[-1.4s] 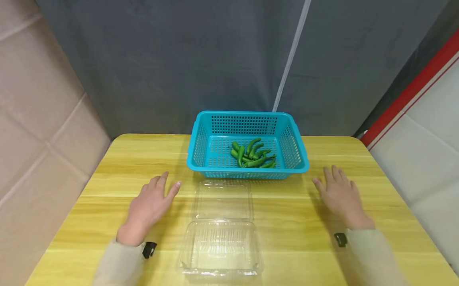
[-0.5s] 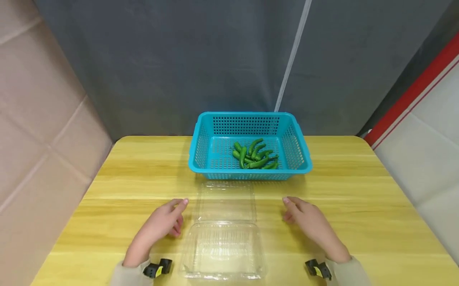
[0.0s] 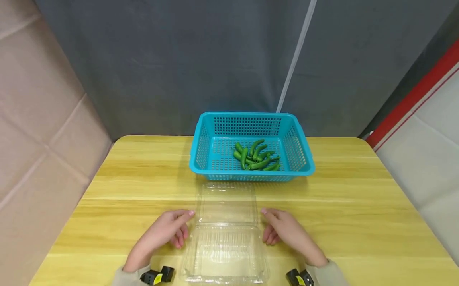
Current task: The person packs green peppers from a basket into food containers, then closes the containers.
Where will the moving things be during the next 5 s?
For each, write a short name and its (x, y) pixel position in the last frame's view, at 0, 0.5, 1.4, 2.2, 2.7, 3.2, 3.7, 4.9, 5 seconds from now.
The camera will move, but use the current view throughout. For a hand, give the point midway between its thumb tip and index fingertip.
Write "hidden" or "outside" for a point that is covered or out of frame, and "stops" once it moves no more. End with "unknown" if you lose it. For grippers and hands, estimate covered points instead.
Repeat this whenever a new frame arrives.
clear plastic clamshell container: (227, 232) (226, 233) (226, 235) (223, 228) (218, 216) (218, 204) stops
left hand: (192, 215) (196, 223) (197, 231) (194, 215) (189, 201) (190, 190) (190, 190) (194, 194) (193, 194)
right hand: (261, 214) (253, 219) (251, 230) (247, 220) (242, 206) (242, 198) (241, 196) (241, 188) (241, 189)

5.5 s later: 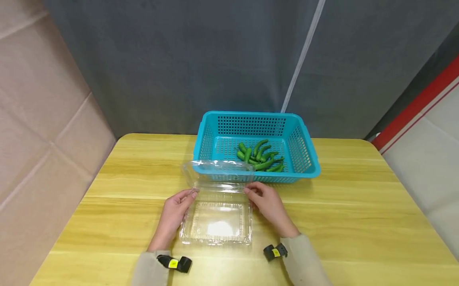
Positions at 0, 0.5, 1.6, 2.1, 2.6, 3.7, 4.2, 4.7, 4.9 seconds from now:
right hand: (244, 190) (249, 191) (269, 171) (269, 158) (263, 157) (261, 167) (262, 168) (264, 165) (265, 164)

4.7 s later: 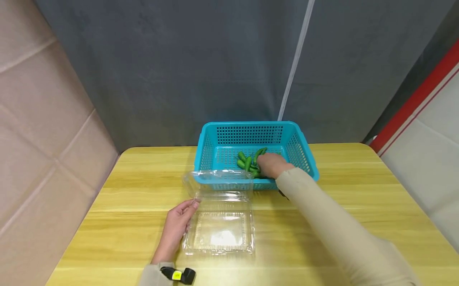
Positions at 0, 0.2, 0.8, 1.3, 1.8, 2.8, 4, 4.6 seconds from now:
right hand: (264, 172) (264, 170) (267, 165) (273, 164) (276, 161) (280, 160) (278, 157) (283, 161)

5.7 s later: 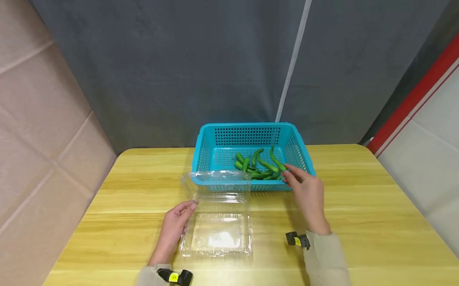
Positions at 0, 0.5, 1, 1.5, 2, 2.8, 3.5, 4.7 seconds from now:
pair of green peppers: (272, 163) (271, 163) (270, 163) (269, 160) (265, 156) (241, 166) (225, 182) (219, 209)
right hand: (286, 169) (285, 169) (285, 169) (285, 167) (284, 165) (265, 177) (249, 190) (237, 208)

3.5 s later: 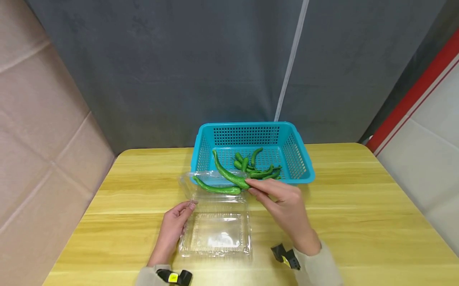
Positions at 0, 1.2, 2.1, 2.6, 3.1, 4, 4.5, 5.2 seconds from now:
pair of green peppers: (224, 182) (218, 209) (216, 217) (216, 222) (217, 225) stops
right hand: (248, 190) (236, 207) (230, 215) (229, 217) (229, 218) (234, 218) (234, 218) (230, 217)

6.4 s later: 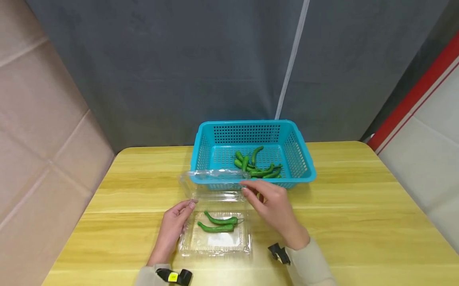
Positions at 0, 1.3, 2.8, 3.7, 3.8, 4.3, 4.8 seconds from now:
right hand: (242, 190) (264, 168) (263, 173) (264, 175) (266, 173) (264, 174) (259, 170)

